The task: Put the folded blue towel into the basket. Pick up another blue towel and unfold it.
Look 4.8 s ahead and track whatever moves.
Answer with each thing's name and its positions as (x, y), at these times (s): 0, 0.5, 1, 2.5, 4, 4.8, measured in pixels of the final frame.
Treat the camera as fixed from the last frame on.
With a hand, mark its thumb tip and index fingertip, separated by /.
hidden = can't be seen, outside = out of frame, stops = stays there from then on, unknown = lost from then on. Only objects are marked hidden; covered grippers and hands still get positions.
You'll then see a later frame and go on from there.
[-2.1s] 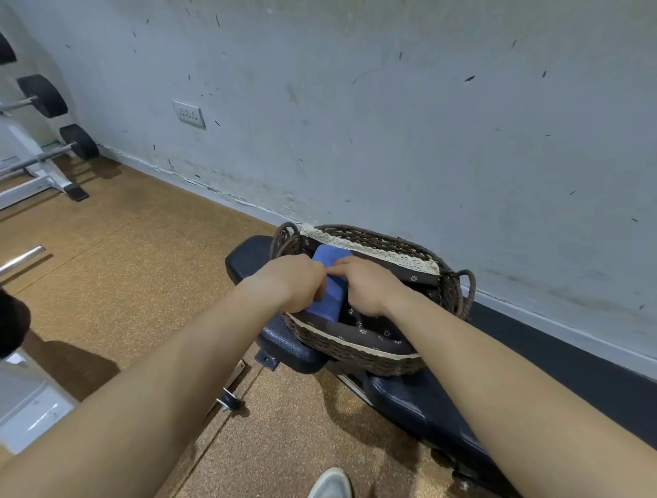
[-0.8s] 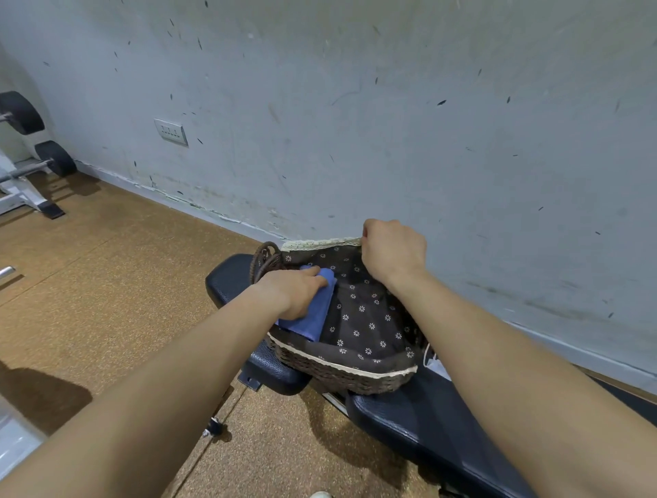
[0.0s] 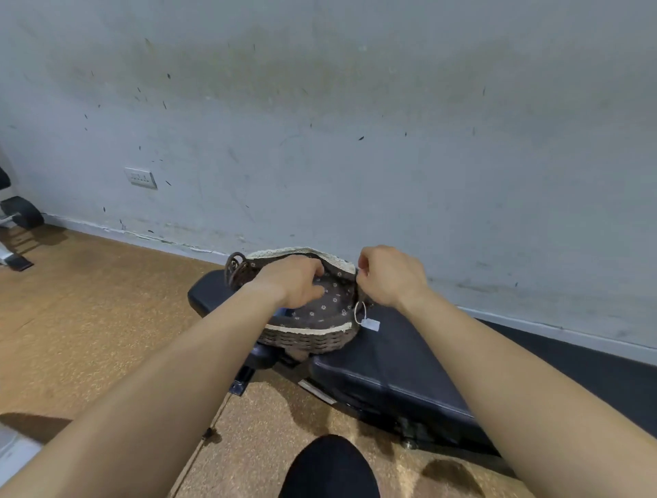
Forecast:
left hand: (320, 288)/(320, 271) (513, 340)/(501, 311) (543, 319)/(530, 302) unknown
right hand: (367, 269)/(362, 266) (592, 352)/(587, 332) (615, 345)/(620, 334) unknown

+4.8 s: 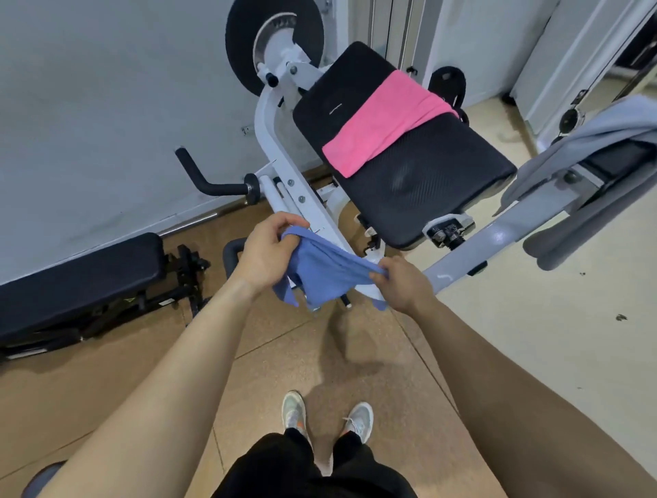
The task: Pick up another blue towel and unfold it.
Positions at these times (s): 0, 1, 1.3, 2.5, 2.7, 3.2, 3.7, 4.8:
blue fitness towel: (326, 269) outside outside outside outside outside (33, 287) (38, 298)
left hand: (292, 234)/(307, 227) outside outside outside outside outside (3, 273)/(9, 277) outside
right hand: (375, 271)/(384, 282) outside outside outside outside outside (65, 250)/(76, 253) (17, 308)/(27, 294)

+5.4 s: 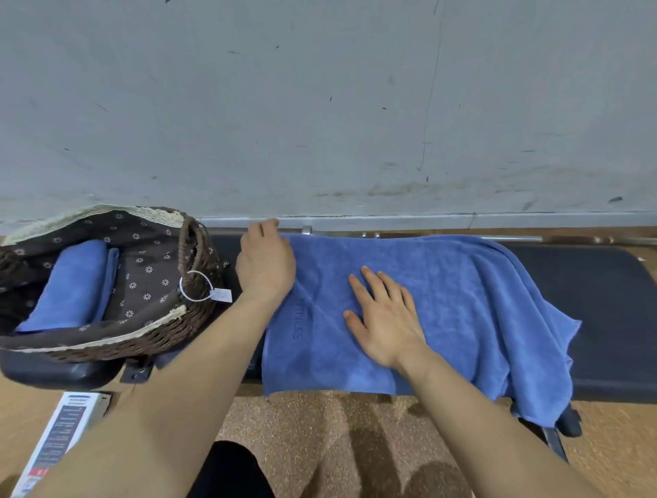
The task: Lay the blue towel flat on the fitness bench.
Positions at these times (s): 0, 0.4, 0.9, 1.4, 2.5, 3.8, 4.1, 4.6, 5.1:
blue fitness towel: (413, 313) (413, 317) (385, 319) (392, 322) (415, 314) (463, 324) (453, 327) (448, 326) (464, 321)
left hand: (279, 240)/(272, 225) (315, 309)/(288, 273) (485, 318)/(473, 283) (539, 322)/(518, 276) (554, 340)/(531, 301) (312, 310)/(299, 281) (253, 339)/(263, 317) (281, 297)/(295, 281) (278, 251)/(284, 235)
right hand: (350, 308)/(354, 273) (343, 307)/(355, 270) (571, 322)/(566, 298) (604, 269)/(607, 269) outside (375, 359)/(381, 333) (265, 391)/(269, 367) (287, 374)/(286, 374) (304, 371)/(301, 376)

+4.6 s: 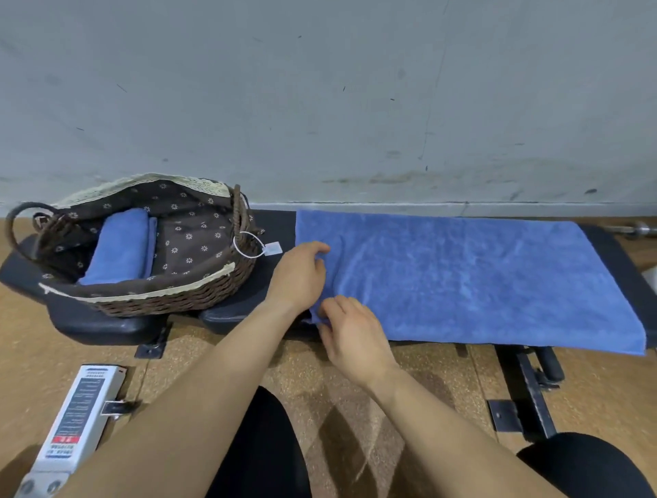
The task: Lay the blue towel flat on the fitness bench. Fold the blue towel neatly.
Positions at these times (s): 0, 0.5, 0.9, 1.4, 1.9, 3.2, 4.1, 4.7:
blue fitness towel: (464, 277) (475, 276) (488, 279) (533, 288) (562, 286) (544, 300) (534, 295) (534, 291)
left hand: (315, 259)/(325, 247) (306, 223)/(309, 209) (316, 222)/(314, 217) (435, 186)/(450, 183) (586, 171)/(592, 169) (541, 265)/(539, 265) (482, 273)/(468, 267) (371, 235)/(375, 230)
right hand: (326, 322)/(326, 321) (343, 317)/(339, 323) (392, 307)/(401, 288) (537, 303)/(533, 314) outside (542, 265)/(544, 253) (555, 241)/(554, 239) outside

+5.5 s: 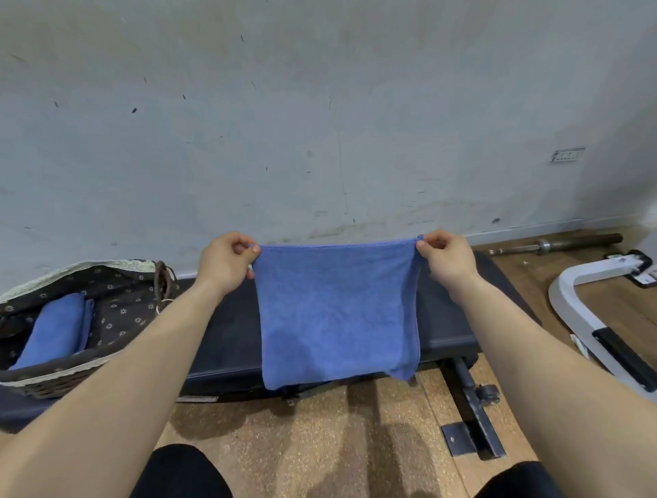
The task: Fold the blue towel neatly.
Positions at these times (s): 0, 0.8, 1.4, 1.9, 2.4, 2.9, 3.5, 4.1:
blue fitness towel: (339, 311) (337, 288) (336, 293) (336, 294) (335, 309) (328, 322) (326, 320) (341, 318)
left hand: (256, 245)/(255, 248) (266, 265)/(268, 266) (273, 317)/(273, 318) (332, 288)/(326, 265) (326, 298)/(315, 274) (295, 317)/(289, 291) (277, 310)/(277, 312) (332, 279)/(325, 275)
right hand: (419, 240)/(420, 244) (401, 255)/(402, 268) (401, 308)/(401, 308) (335, 288)/(343, 265) (351, 299)/(358, 273) (358, 313)/(362, 285) (338, 344)/(333, 320) (370, 316)/(370, 302)

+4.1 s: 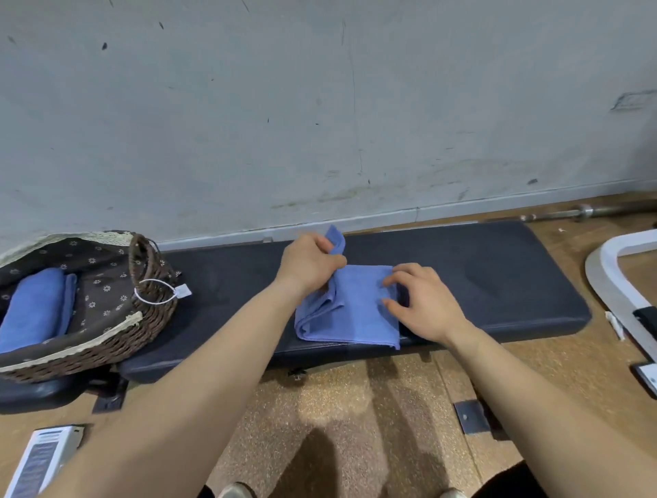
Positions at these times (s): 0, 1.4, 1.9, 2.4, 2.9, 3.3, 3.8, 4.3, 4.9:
blue fitness towel: (349, 303) (353, 301) (344, 298) (360, 310) (366, 312) (369, 312) (365, 322) (349, 303) (352, 313)
left hand: (340, 258)/(331, 253) (332, 295)/(313, 289) (341, 290)/(335, 263) (336, 323)/(344, 289) (361, 315)/(349, 324) (365, 318)/(349, 289) (363, 327)/(346, 295) (341, 290)/(342, 270) (347, 310)/(331, 287)
right hand: (384, 300)/(385, 283) (363, 324)/(359, 293) (353, 309)/(350, 294) (388, 291)/(375, 279) (371, 293)/(377, 289) (373, 298)/(362, 279) (371, 316)/(377, 294) (361, 295)/(355, 272) (356, 316)/(359, 288)

